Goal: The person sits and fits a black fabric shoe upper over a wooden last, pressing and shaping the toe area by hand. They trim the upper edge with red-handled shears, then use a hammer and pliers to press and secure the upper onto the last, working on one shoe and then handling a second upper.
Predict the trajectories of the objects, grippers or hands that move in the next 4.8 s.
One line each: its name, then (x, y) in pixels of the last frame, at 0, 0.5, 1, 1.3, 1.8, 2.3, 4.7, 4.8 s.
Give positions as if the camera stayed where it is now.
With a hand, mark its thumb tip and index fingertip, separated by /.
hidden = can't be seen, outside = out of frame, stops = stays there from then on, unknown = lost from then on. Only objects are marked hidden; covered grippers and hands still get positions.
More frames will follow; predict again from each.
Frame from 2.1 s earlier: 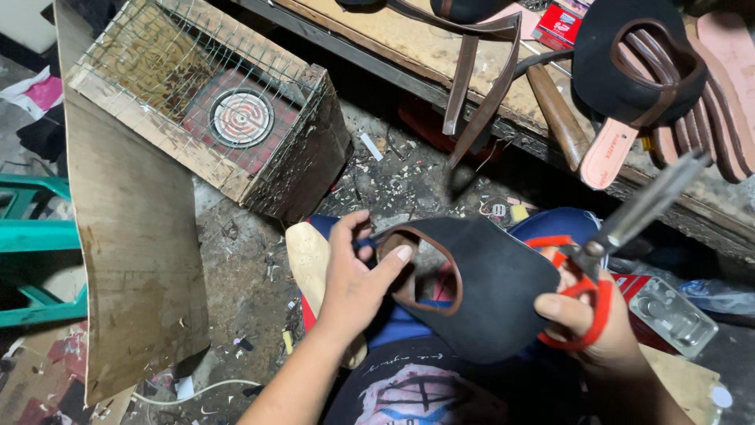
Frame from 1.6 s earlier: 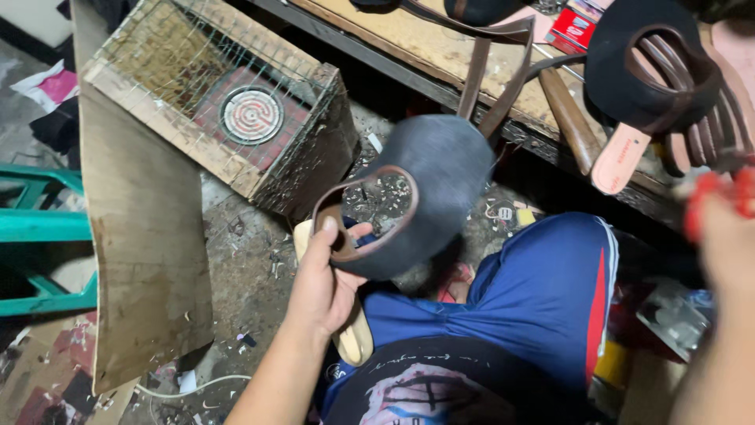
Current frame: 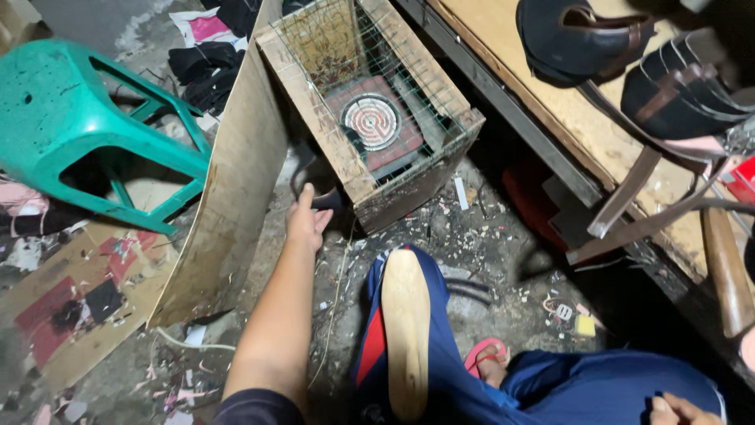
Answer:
black shoe upper with brown trim: (319, 195) (379, 127) (368, 127) (362, 124) (360, 114) (385, 126) (421, 281) (433, 283)
bunch of dark brown straps: (467, 289) (467, 289) (467, 289) (467, 289) (467, 289) (467, 289) (530, 199) (619, 189)
left hand: (309, 168)/(314, 180) (347, 142)/(352, 144) (331, 136)/(342, 147) (334, 135)/(340, 141) (343, 134)/(343, 134) (350, 136)/(356, 140) (367, 299)/(380, 284) (369, 302)/(384, 287)

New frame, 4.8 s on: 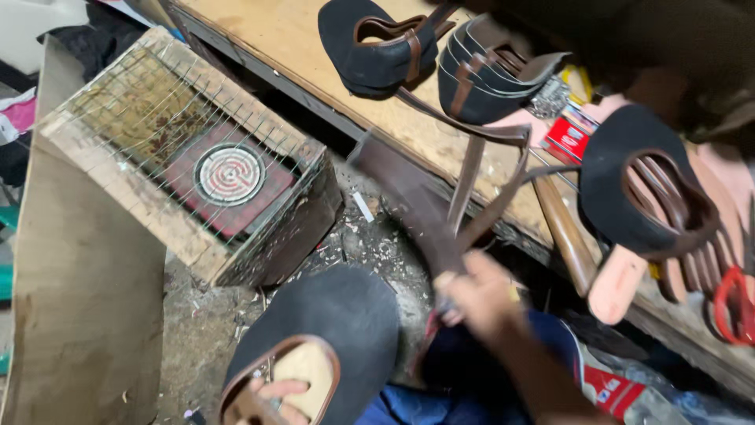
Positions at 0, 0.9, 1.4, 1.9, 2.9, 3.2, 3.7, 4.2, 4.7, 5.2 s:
black shoe upper with brown trim: (321, 336) (264, 394) (256, 345) (277, 315) (445, 393) (446, 385) (461, 395) (466, 392) stops
wooden shoe last: (302, 378) (350, 422) (417, 389) (406, 380) (398, 391) (401, 377) (412, 385) (420, 386) stops
bunch of dark brown straps: (419, 210) (555, 369) stops
left hand: (247, 394)/(268, 363) outside outside/(280, 392) (234, 405)/(264, 381) (305, 409)/(307, 376) (323, 394)/(319, 375) (322, 405)/(331, 381) (336, 403)/(342, 379) stops
right hand: (446, 278)/(443, 273) (332, 348)/(339, 330) (493, 366)/(486, 359) (476, 368)/(487, 346) (512, 375)/(506, 374) (500, 367)/(502, 367) (513, 376)/(514, 376) (521, 374)/(523, 375) stops

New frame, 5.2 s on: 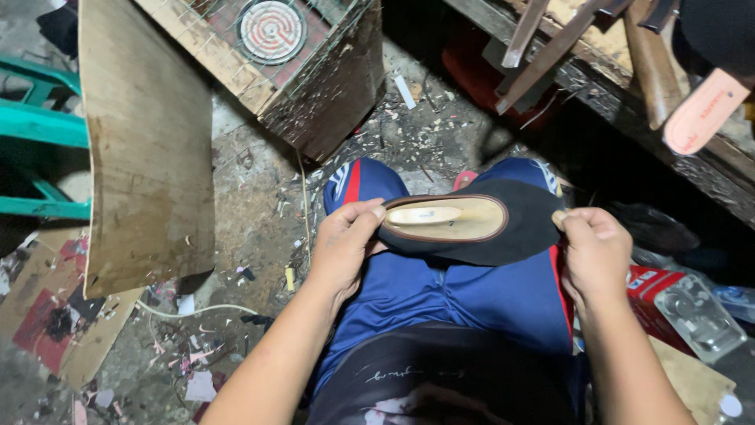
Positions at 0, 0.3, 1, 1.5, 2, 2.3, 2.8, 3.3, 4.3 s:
black shoe upper with brown trim: (507, 222) (538, 210) (466, 220) (394, 160) (374, 186) (317, 154) (360, 194) (360, 195) (417, 183)
wooden shoe last: (458, 218) (488, 251) (458, 298) (399, 210) (378, 206) (353, 189) (339, 189) (341, 198) (411, 222)
left hand: (377, 211)/(384, 203) (414, 280)/(428, 247) (475, 178)/(466, 167) (367, 123)/(372, 131) (327, 142)/(336, 148) (265, 129)/(271, 135) (292, 159)/(310, 155) (288, 164)/(308, 157) (449, 271)/(424, 234)
right hand: (563, 215)/(563, 215) (595, 169)/(593, 173) (481, 147)/(478, 147) (460, 191)/(441, 199) (448, 251)/(441, 248) (442, 224)/(434, 219) (419, 240)/(418, 232) (418, 241)/(421, 243) (445, 246)/(481, 174)

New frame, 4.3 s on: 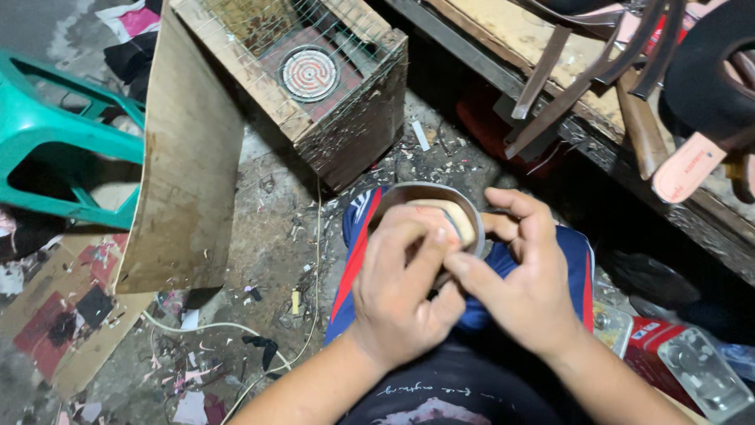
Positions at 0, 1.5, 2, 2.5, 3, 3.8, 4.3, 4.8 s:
black shoe upper with brown trim: (439, 198) (480, 224) (375, 178) (393, 177) (372, 170) (360, 174) (376, 172) (389, 186)
wooden shoe last: (434, 227) (445, 235) (365, 213) (379, 213) (361, 210) (351, 211) (359, 200) (361, 196)
stack of black shoe uppers: (711, 73) (711, 73) (711, 73) outside outside outside stops
pink insole: (689, 166) (689, 166) (689, 166) (689, 166) (689, 166) outside outside outside
metal pliers with grey handles: hidden hidden hidden hidden (706, 107) (706, 107) (705, 113) outside
left hand: (463, 272)/(445, 236) (449, 223)/(449, 186) (350, 193)/(345, 163) (366, 195)/(362, 165) (345, 191)/(338, 159) (329, 193)/(320, 162) (353, 189)/(345, 159) (366, 196)/(357, 165)
right hand: (459, 257)/(492, 197) (570, 215)/(570, 193) outside (754, 129)/outside outside outside (712, 136)/(723, 128) outside

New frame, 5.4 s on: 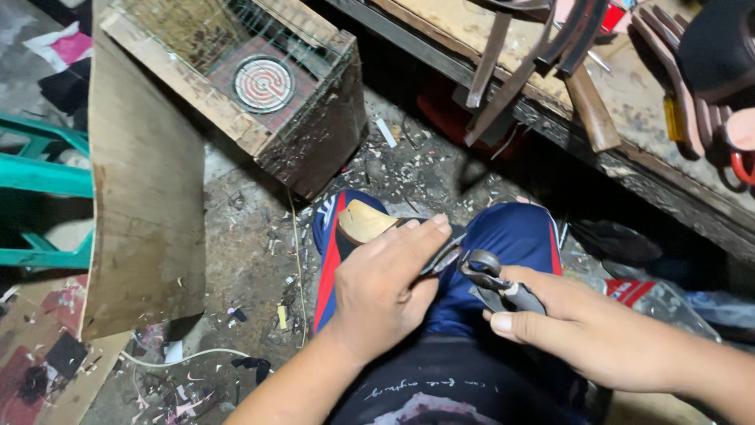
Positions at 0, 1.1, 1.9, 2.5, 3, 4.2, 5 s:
black shoe upper with brown trim: (383, 242) (404, 168) (462, 199) (448, 181) (452, 197) (445, 216) (458, 215)
wooden shoe last: (368, 224) (406, 192) (458, 219) (431, 236) (432, 243) (421, 241) (430, 235)
metal pliers with grey handles: (498, 287) (449, 179) (499, 207) (453, 204) (450, 225) (509, 326) (509, 326)
wooden-handled hammer: (589, 104) (589, 104) (589, 104) (589, 104) (589, 104) (583, 91) (560, 162)
left hand: (433, 269)/(444, 226) (418, 191)/(410, 150) (468, 218)/(466, 182) (432, 183)/(443, 167) (430, 196)/(438, 182) (421, 184)/(419, 170) (434, 186)/(435, 167)
right hand: (497, 323)/(477, 299) (453, 217)/(468, 186) (501, 239)/(517, 218) (444, 224)/(465, 205) (452, 260)/(466, 234) (573, 120)/(613, 81) (548, 213)/(557, 193)

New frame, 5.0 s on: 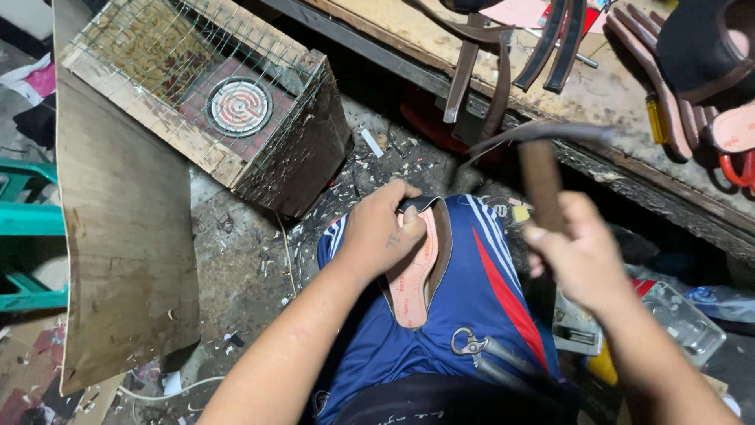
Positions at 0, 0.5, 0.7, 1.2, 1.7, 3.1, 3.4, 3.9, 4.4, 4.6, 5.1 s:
black shoe upper with brown trim: (440, 242) (439, 252) (445, 249) (451, 279) (454, 282) (428, 263) (397, 282) (399, 266) (394, 267) (397, 271) (438, 317)
wooden shoe last: (413, 266) (413, 265) (415, 260) (414, 278) (418, 281) (394, 287) (429, 310) (402, 326) (394, 329) (397, 337) (428, 372)
wooden-handled hammer: (541, 183) (497, 232) (508, 237) (535, 247) (531, 260) (606, 141) stops
left hand: (413, 214)/(413, 193) (412, 232)/(413, 198) (417, 229)/(421, 204) (442, 234)/(450, 230) (443, 233)/(451, 229) (379, 229)/(394, 206) (347, 221)/(363, 221) (372, 275)/(379, 256) (354, 268)/(367, 269) (356, 279)/(381, 262) (416, 316)/(449, 273)
right hand: (534, 232)/(542, 211) (495, 249)/(502, 233) (499, 249)/(500, 224) (528, 278)/(543, 266) (519, 279)/(540, 266) (519, 220)/(527, 195) (442, 307)/(440, 295) (437, 263)/(434, 252) (436, 260)/(431, 261) (436, 267)/(428, 263) (471, 286)/(461, 270)

